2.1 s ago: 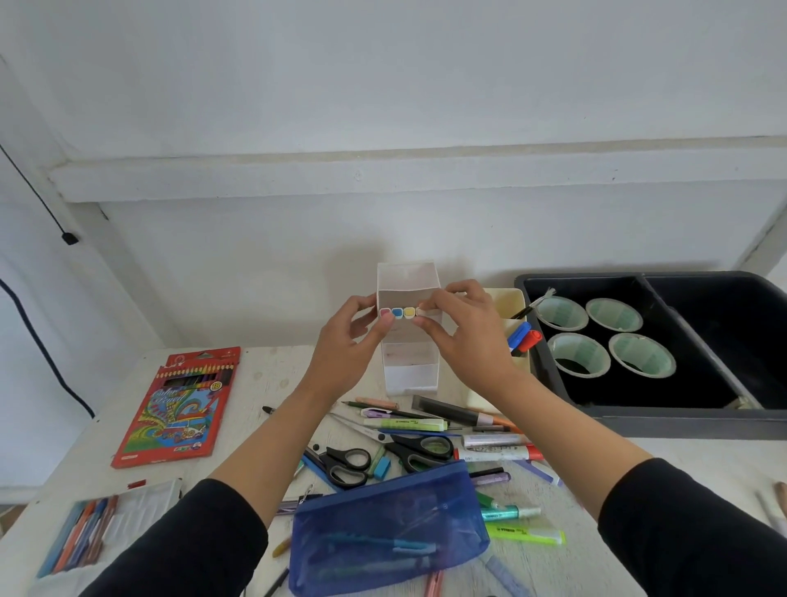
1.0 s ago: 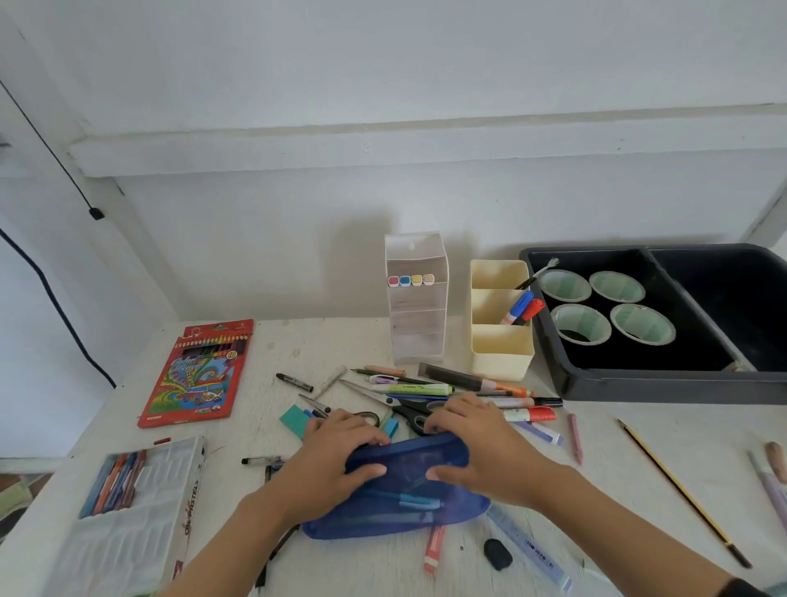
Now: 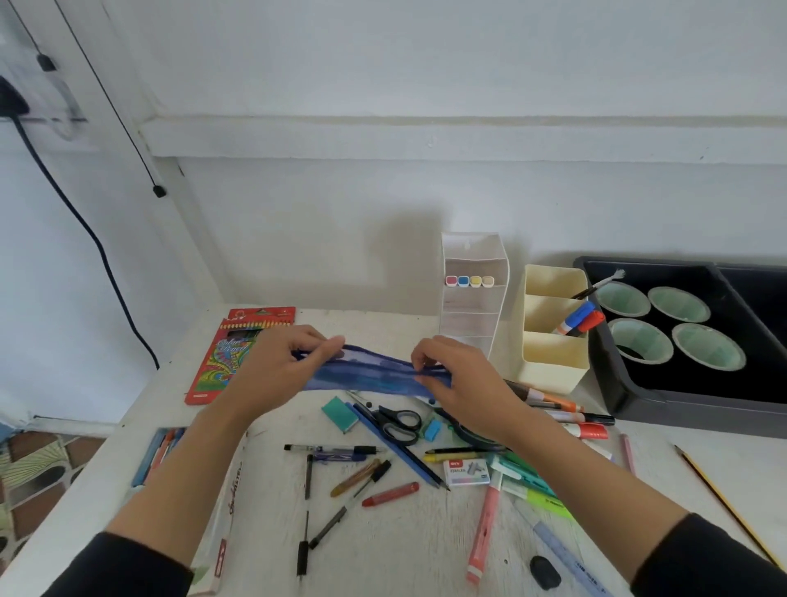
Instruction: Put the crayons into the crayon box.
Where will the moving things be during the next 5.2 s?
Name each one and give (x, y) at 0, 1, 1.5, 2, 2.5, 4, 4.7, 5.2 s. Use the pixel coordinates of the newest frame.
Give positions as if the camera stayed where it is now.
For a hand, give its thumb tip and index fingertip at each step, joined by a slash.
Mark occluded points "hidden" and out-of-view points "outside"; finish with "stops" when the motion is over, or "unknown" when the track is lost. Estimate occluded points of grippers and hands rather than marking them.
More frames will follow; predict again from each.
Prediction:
blue pencil pouch: (373, 374) (344, 316) (358, 340) (353, 345) (343, 350) stops
black crayon: (331, 379) (331, 379) (331, 379) (331, 379) (331, 379) (333, 415) (184, 439) (163, 463)
peach crayon: (427, 371) (427, 371) (427, 371) (427, 371) (427, 371) hidden (337, 387) (206, 446)
left hand: (341, 343)/(346, 351) (305, 313)/(314, 303) (314, 360)/(332, 350) (328, 373)/(337, 357) (404, 314)/(401, 293) (334, 415)/(338, 408) (199, 429)/(197, 435) (191, 432)/(175, 443)
right hand: (421, 374)/(418, 372) (359, 364)/(353, 348) (348, 418)/(330, 408) (402, 389)/(405, 374) (466, 352)/(481, 331) (423, 386)/(418, 372) (350, 405)/(324, 381) (201, 438)/(206, 416)

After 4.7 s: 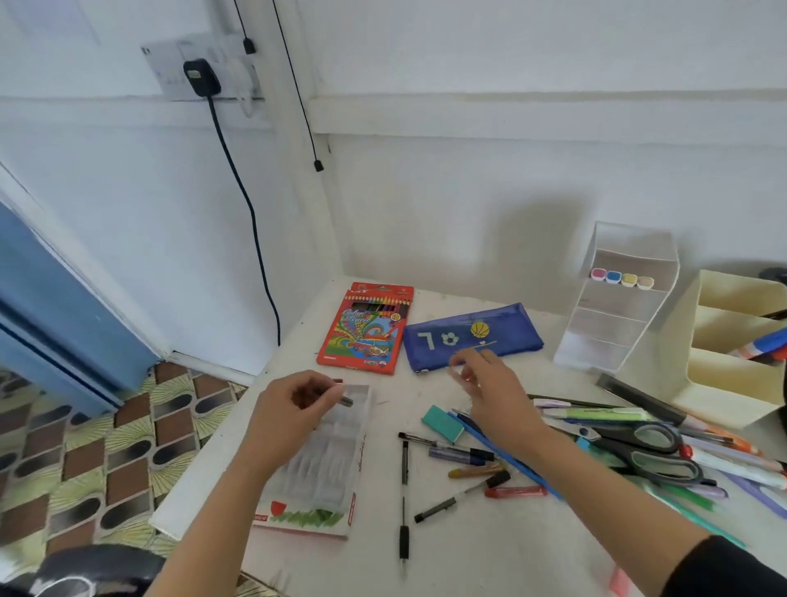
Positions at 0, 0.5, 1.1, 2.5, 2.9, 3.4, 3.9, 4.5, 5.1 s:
white plastic crayon tray: (317, 455) (317, 455) (317, 455) (319, 445) (318, 445) (317, 448) (319, 450) (374, 452) (393, 467)
oil pastels cardboard box: (307, 505) (307, 505) (307, 505) (307, 505) (307, 505) (307, 505) (307, 505) (306, 477) (289, 438)
black crayon: (334, 396) (320, 416) (330, 409) (322, 409) (322, 409) (322, 409) (325, 409) (372, 416) (391, 428)
peach crayon: (462, 373) (350, 407) (340, 410) (340, 413) (338, 419) (340, 419) (343, 417) (391, 417) (407, 428)
left hand: (342, 389)/(341, 394) (331, 390)/(317, 397) (316, 411)/(326, 386) (324, 403)/(306, 374) (325, 410)/(304, 374) (324, 419)/(304, 376) (324, 418)/(305, 374) (313, 400)/(313, 393) (287, 399)/(274, 372)
right hand: (475, 393)/(450, 365) (340, 398)/(344, 379) (327, 404)/(334, 378) (327, 405)/(337, 383) (328, 411)/(329, 387) (327, 417)/(322, 400) (328, 394)/(332, 368) (390, 387)/(380, 387) (409, 397)/(397, 398)

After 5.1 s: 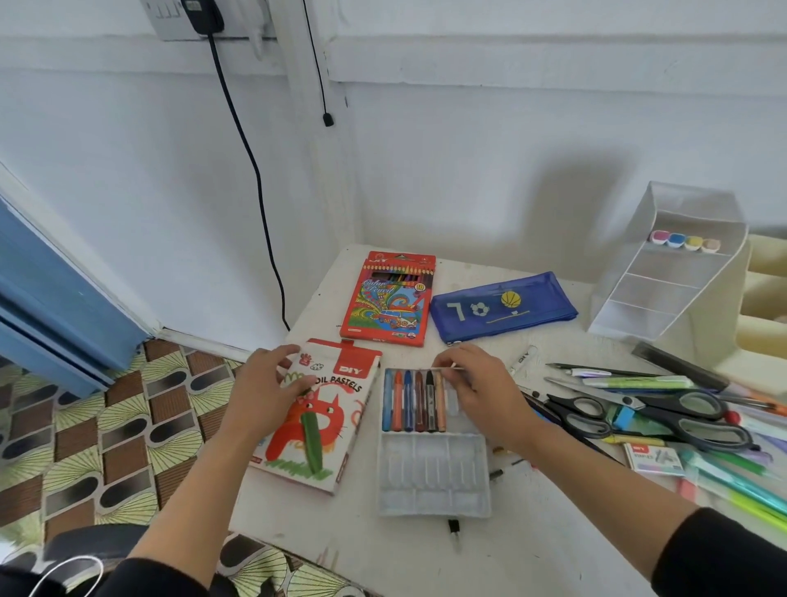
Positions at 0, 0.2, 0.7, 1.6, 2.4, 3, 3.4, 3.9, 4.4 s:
white plastic crayon tray: (432, 439) (389, 441) (383, 445) (389, 436) (432, 454) (416, 447) stops
oil pastels cardboard box: (314, 412) (306, 411) (297, 401) stops
black crayon: (430, 400) (393, 402) (387, 408) hidden hidden hidden hidden hidden hidden
peach crayon: (440, 400) (403, 402) (398, 408) hidden hidden hidden hidden hidden hidden
white crayon: (521, 361) (521, 361) (521, 361) (521, 361) (521, 361) (521, 361) (521, 361) (521, 361) (496, 377)
left hand: (315, 373)/(297, 345) (311, 369)/(293, 344) (357, 382)/(360, 363) (427, 469)/(419, 391) (444, 423)/(439, 384) (420, 414)/(409, 388) (426, 412)/(412, 373) (442, 377)/(440, 361) (461, 379)/(466, 371)
right hand: (447, 369)/(436, 370) (410, 367)/(398, 369) (404, 376)/(402, 365) (434, 460)/(417, 438) (481, 428)/(482, 428) (422, 424)/(413, 406) (421, 420)/(414, 409) (481, 385)/(474, 370) (527, 362)/(520, 351)

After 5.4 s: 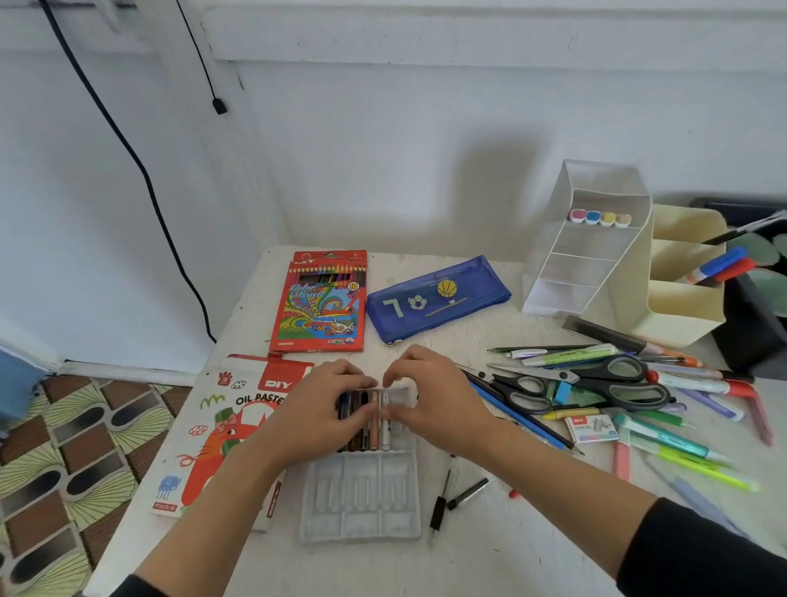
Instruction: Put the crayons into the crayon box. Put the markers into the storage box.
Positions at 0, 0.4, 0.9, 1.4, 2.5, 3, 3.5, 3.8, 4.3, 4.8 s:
ochre crayon: (491, 441) (491, 441) (491, 441) hidden (414, 407) (389, 423) (397, 421) (398, 424) (397, 418) (397, 418)
yellow crayon: (572, 412) (572, 412) (572, 412) (562, 417) (516, 400) (413, 415) (408, 420) (408, 420) (408, 421) hidden
left hand: (381, 402)/(382, 381) (395, 419)/(391, 382) (443, 433)/(456, 412) (509, 448)/(505, 434) (426, 385)/(418, 379) (411, 397)/(396, 370) (401, 424)/(400, 396) (402, 423)/(403, 395) (408, 417)/(403, 404) (468, 441)/(442, 437)
right hand: (375, 406)/(384, 384) (442, 386)/(445, 388) (518, 397)/(514, 397) (571, 430)/(561, 419) (501, 373)/(499, 370) (404, 404)/(413, 387) (405, 426)/(403, 405) (404, 424)/(403, 426) (405, 422)/(406, 417) (476, 449)/(474, 445)

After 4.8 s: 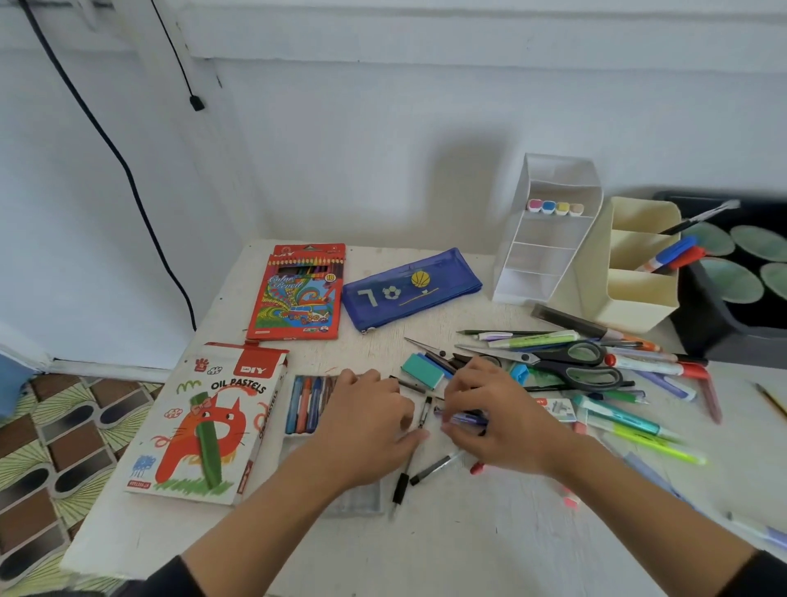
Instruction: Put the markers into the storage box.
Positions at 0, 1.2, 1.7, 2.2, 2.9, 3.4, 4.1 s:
black-capped clear pen: (412, 453) (630, 296) (702, 268) (695, 283) (706, 295) stops
black-capped clear pen: (445, 462) (656, 293) (712, 276) (703, 284) (703, 299) stops
small black scissors: (453, 358) (453, 358) (453, 358) (453, 358) (453, 358) (453, 358) (491, 375)
large black scissors: (556, 362) (556, 362) (556, 362) (556, 362) (556, 362) (555, 366) (616, 315)
left hand: (432, 420)/(409, 418) (611, 287)/(615, 273) (691, 274)/(703, 266) (678, 290)/(682, 283) (623, 324)/(621, 327) (524, 360)/(526, 346) (518, 360)/(512, 342)
right hand: (439, 428)/(438, 424) (678, 309)/(667, 297) (711, 287)/(721, 277) (700, 295)/(705, 284) (691, 332)/(688, 328) (582, 385)/(572, 347) (695, 287)/(677, 283)

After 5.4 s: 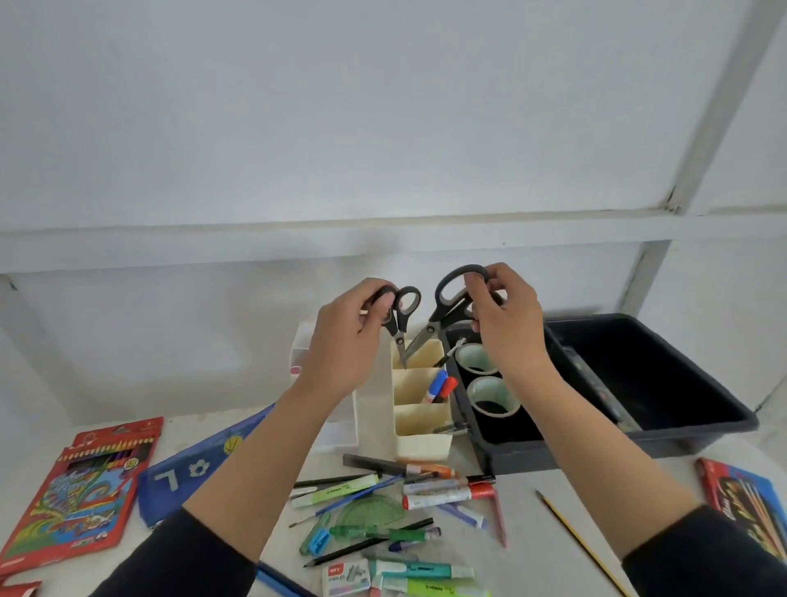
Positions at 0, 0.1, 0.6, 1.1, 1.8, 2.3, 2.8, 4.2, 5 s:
small black scissors: (397, 314) (402, 296) (414, 325) (417, 351) (409, 352) (409, 352) (409, 352) hidden hidden
large black scissors: (451, 308) (456, 291) (442, 322) (445, 339) (444, 341) (444, 341) (444, 341) hidden hidden
red-capped white marker: (448, 496) (448, 496) (448, 496) (448, 496) (448, 496) (448, 496) (463, 516) (433, 377) (432, 390)
black-capped marker: (448, 484) (448, 484) (448, 484) (448, 484) (448, 484) (448, 484) (444, 492) (416, 385) (403, 381)
left hand: (385, 296)/(398, 298) (388, 280)/(402, 282) (405, 314)/(414, 316) (408, 346)/(419, 337) (411, 409)/(414, 415) (421, 489)/(422, 475) (437, 484)/(433, 478) (393, 386)/(401, 382) (408, 386)/(412, 375)
right hand: (470, 274)/(469, 290) (475, 258)/(474, 274) (446, 302)/(446, 310) (446, 315)/(446, 323) (450, 397)/(449, 403) (460, 523)/(450, 503) (486, 520)/(476, 504) (421, 389)/(422, 372) (434, 367)/(443, 367)

